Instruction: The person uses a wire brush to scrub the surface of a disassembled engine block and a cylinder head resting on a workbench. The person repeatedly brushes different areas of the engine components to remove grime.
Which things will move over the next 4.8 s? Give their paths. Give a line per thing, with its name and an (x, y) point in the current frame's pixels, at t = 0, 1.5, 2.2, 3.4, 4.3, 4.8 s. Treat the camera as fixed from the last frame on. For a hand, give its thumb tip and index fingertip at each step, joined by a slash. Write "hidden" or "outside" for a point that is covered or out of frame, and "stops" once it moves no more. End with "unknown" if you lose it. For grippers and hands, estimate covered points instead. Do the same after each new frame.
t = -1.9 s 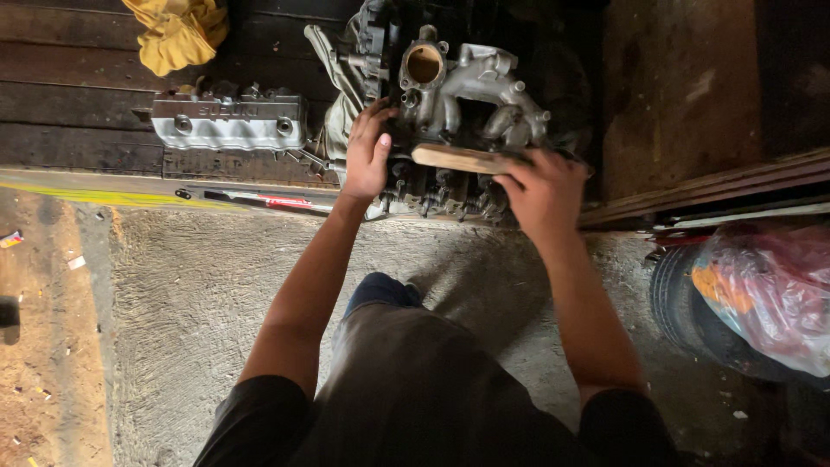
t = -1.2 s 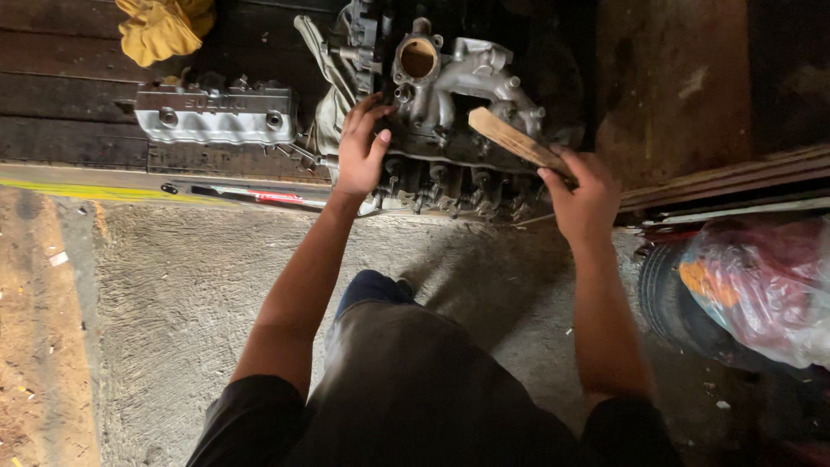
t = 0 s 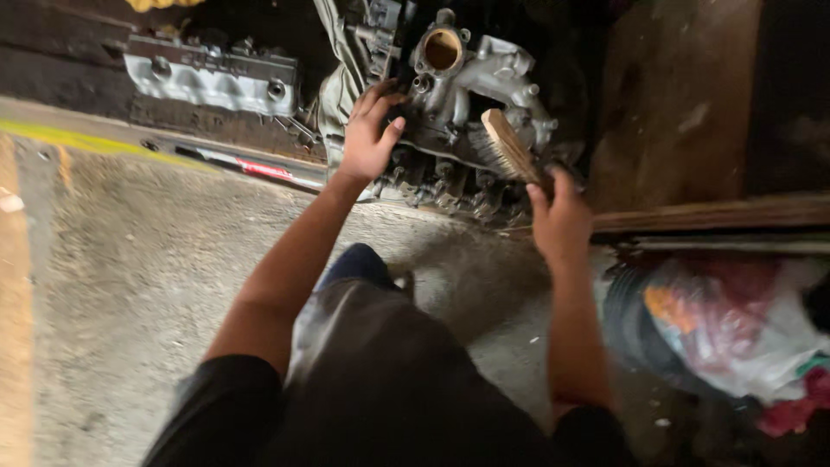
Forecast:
wooden-handled wire brush: (517, 153) (470, 163) (477, 169) (497, 159) (500, 147) (477, 148)
left hand: (405, 118)/(403, 96) (365, 113)/(386, 93) (386, 135)/(381, 99) (389, 136)/(378, 108) (386, 129)/(373, 103) (358, 123)/(365, 94)
right hand: (530, 183)/(553, 162) (496, 187)/(495, 158) (501, 189)/(494, 165) (519, 184)/(526, 159) (521, 173)/(525, 145) (503, 169)/(498, 145)

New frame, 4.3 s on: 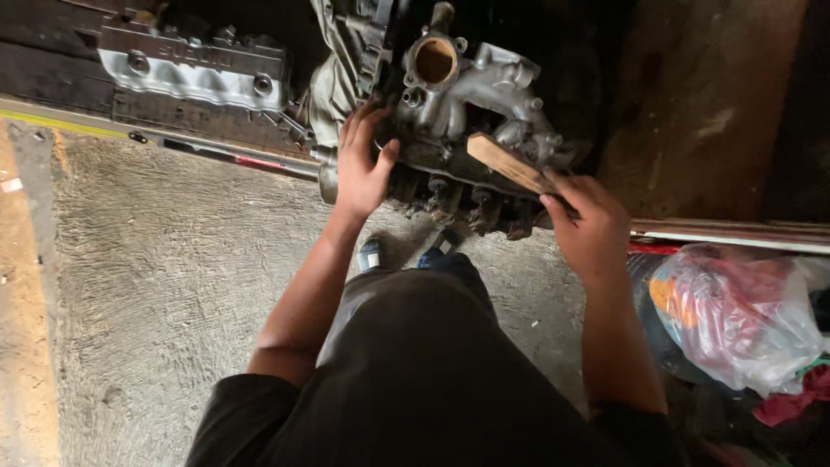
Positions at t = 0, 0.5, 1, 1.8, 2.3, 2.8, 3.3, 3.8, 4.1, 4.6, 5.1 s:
wooden-handled wire brush: (519, 170) (493, 164) (463, 175) (502, 177) (485, 181) (512, 176) (468, 187) (496, 189) (513, 185) (528, 170) (503, 173)
left hand: (398, 144)/(384, 112) (371, 144)/(376, 106) (336, 149)/(356, 115) (358, 151)/(358, 126) (361, 142)/(361, 122) (359, 140)/(360, 118) (393, 139)/(381, 94) (391, 137)/(379, 95) (387, 135)/(377, 98) (384, 131)/(375, 94) (384, 135)/(370, 96)
right hand: (540, 198)/(546, 170) (519, 187)/(515, 162) (494, 197)/(492, 171) (527, 203)/(528, 175) (510, 207)/(516, 184) (532, 204)/(540, 185) (487, 205)/(488, 186) (517, 218)/(524, 196) (528, 216)/(539, 194) (541, 209)/(550, 184) (513, 213)/(518, 179)

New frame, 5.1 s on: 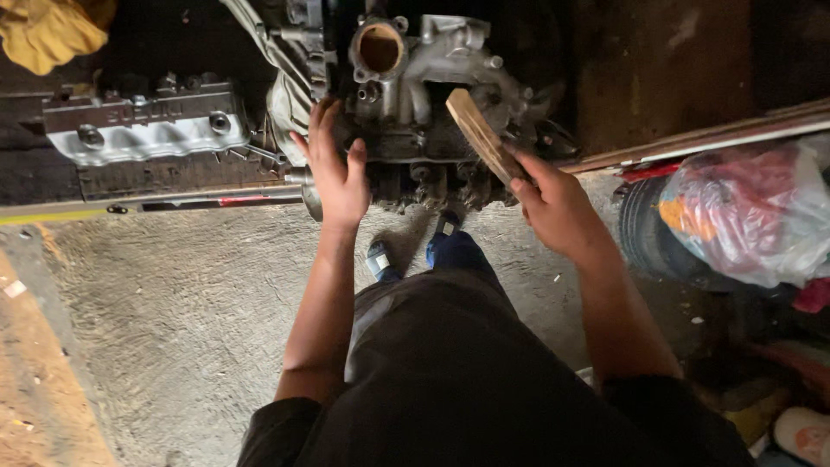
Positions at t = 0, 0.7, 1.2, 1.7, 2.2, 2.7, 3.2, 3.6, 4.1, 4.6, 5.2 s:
wooden-handled wire brush: (489, 144) (509, 137) (505, 159) (484, 151) (476, 140) (501, 144) (505, 134) (474, 137) (502, 156) (509, 142) (522, 170)
right hand: (509, 181)/(506, 146) (535, 181)/(534, 142) (531, 193)/(526, 166) (499, 184)/(495, 158) (496, 183)/(491, 159) (521, 185)/(525, 154) (530, 175)/(528, 153) (496, 181)/(497, 148) (531, 193)/(525, 165) (530, 191)/(533, 147) (548, 209)/(544, 176)

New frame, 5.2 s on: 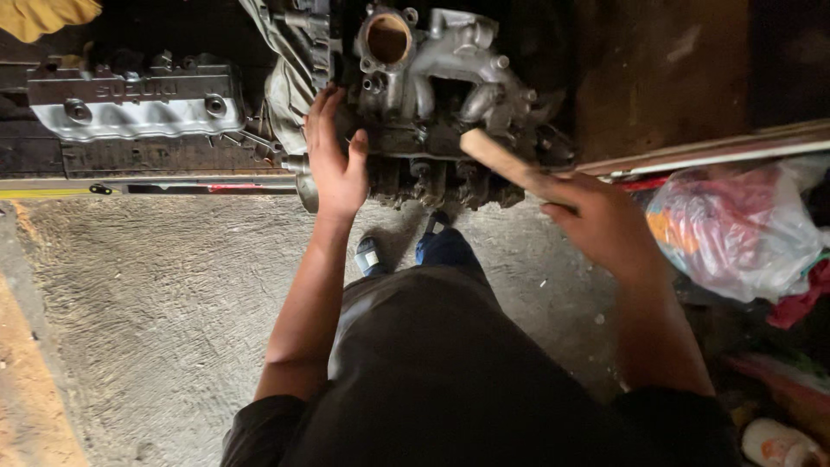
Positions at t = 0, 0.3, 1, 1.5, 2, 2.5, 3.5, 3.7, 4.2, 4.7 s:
wooden-handled wire brush: (516, 170) (473, 159) (444, 165) (487, 144) (475, 154) (448, 162) (437, 166) (473, 139) (495, 144) (646, 140)
left hand: (364, 130)/(338, 92) (363, 130)/(339, 92) (368, 132)/(341, 94) (370, 133)/(341, 96) (369, 133)/(334, 97) (360, 132)/(330, 98) (338, 132)/(324, 96) (330, 134)/(323, 96) (330, 126)/(325, 93) (321, 143)/(319, 105)
right hand: (540, 210)/(537, 177) (498, 207)/(493, 177) (482, 199)/(466, 172) (518, 184)/(517, 156) (508, 183)/(510, 157) (480, 188)/(479, 162) (473, 198)/(469, 170) (503, 176)/(499, 143) (523, 182)/(526, 154) (632, 186)/(638, 168)

